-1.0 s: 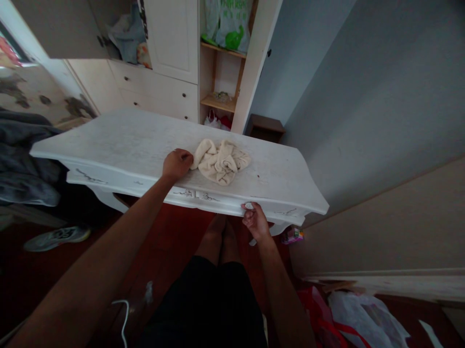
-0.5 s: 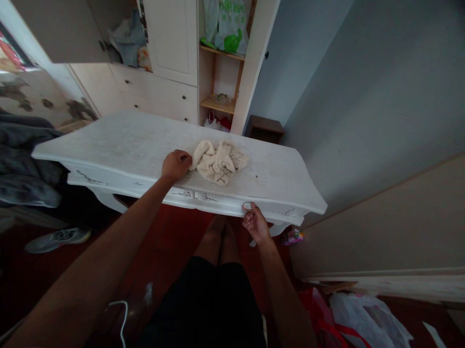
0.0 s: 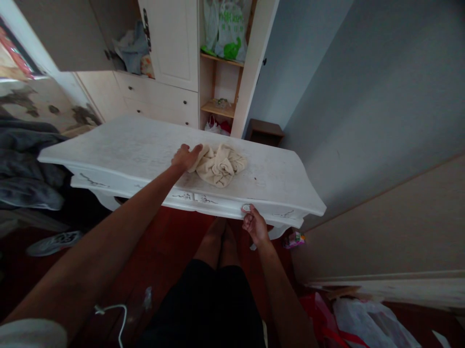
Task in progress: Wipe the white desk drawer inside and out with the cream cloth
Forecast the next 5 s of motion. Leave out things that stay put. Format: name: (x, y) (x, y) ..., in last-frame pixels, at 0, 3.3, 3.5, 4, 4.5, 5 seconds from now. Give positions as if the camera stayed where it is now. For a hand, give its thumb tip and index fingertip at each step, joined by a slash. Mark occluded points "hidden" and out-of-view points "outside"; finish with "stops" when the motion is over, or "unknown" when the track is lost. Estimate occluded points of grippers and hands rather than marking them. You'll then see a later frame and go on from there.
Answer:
cream cloth: (219, 164) hidden (221, 219) (212, 216) (246, 228) (289, 239)
right hand: (251, 205)/(244, 210) (310, 186)/(306, 190) stops

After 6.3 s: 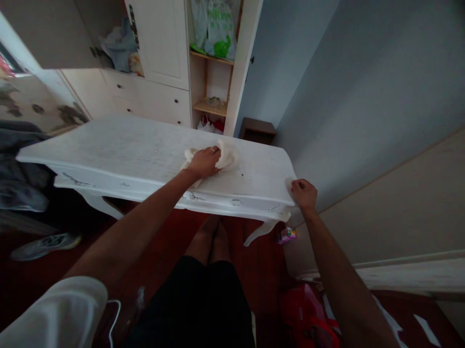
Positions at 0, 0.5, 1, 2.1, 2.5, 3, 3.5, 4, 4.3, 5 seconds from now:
left hand: (219, 165)/(221, 150) (197, 183)/(203, 150) (199, 171)/(204, 153) (164, 146)/(170, 153) (164, 141)/(169, 160) (177, 157)/(177, 152) (173, 156)/(175, 150) (228, 214)/(231, 214) (229, 200)/(240, 206) (235, 217)/(243, 225)

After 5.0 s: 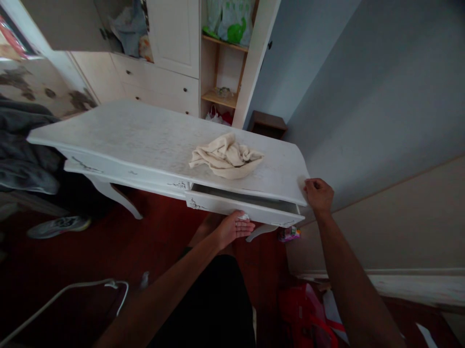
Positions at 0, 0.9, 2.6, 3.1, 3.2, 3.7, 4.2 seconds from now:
cream cloth: (227, 157) (227, 157) (211, 204) (269, 240) (268, 239) (226, 207) (201, 209)
white desk drawer: (244, 207) (238, 243) (229, 247) stops
left hand: (243, 213)/(250, 222) (241, 284)/(245, 293) unknown
right hand: (309, 181)/(305, 184) (297, 183)/(297, 185) (230, 215)/(217, 193) (274, 225)/(283, 212) (275, 223)/(288, 212) (227, 201)/(239, 194) (199, 204)/(198, 196)

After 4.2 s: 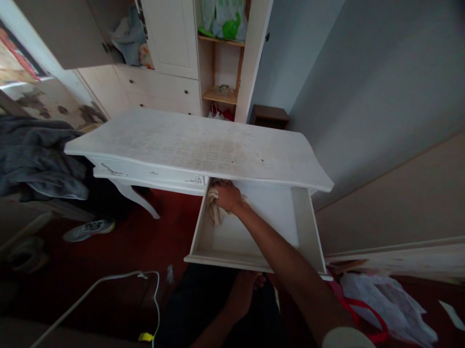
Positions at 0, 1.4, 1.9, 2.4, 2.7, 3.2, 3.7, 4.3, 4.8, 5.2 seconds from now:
cream cloth: (218, 201) (276, 240) (277, 213) (277, 221) (287, 250) (257, 256) (221, 251) (235, 211) (236, 217) (225, 205)
right hand: (215, 197)/(213, 190) (281, 249)/(265, 238) (283, 204)/(285, 194) (282, 207)/(286, 207) (284, 240)/(290, 238) (248, 250)/(251, 243) (208, 236)/(213, 236) (230, 193)/(238, 192) (230, 214)/(240, 188) (214, 203)/(221, 187)

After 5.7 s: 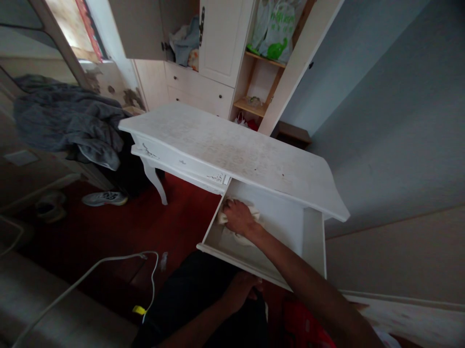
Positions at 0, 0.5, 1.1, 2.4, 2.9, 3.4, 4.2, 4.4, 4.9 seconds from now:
cream cloth: (238, 220) (236, 245) (260, 250) (245, 256) (303, 269) (305, 225) (270, 211) (279, 235) (287, 241)
right hand: (226, 221)/(225, 213) (225, 245)/(210, 241) (253, 253)/(234, 250) (228, 266)/(222, 259) (300, 279)/(292, 261) (301, 226)/(295, 211) (268, 220)/(263, 205) (273, 228)/(282, 212) (285, 222)/(300, 223)

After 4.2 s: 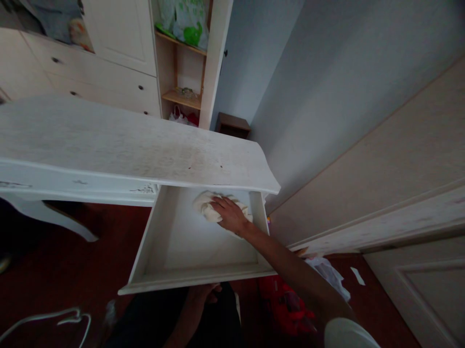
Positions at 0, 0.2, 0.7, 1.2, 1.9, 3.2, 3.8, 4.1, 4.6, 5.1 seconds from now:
cream cloth: (218, 208) (231, 228) (239, 231) (228, 214) (175, 225) (233, 255) (232, 245) (230, 243) (225, 230) (216, 232)
left hand: (218, 279)/(216, 283) (216, 280)/(217, 284) (215, 279)/(218, 285) (216, 280)/(219, 287) (214, 281)/(220, 288) (215, 286)/(221, 292) stops
right hand: (218, 218)/(210, 205) (225, 224)/(230, 205) (234, 214)/(248, 208) (231, 195)/(239, 197) (162, 211)/(168, 197) (236, 263)/(218, 261) (259, 256)/(247, 236) (250, 238)/(243, 236) (244, 215)/(251, 199) (211, 224)/(232, 201)

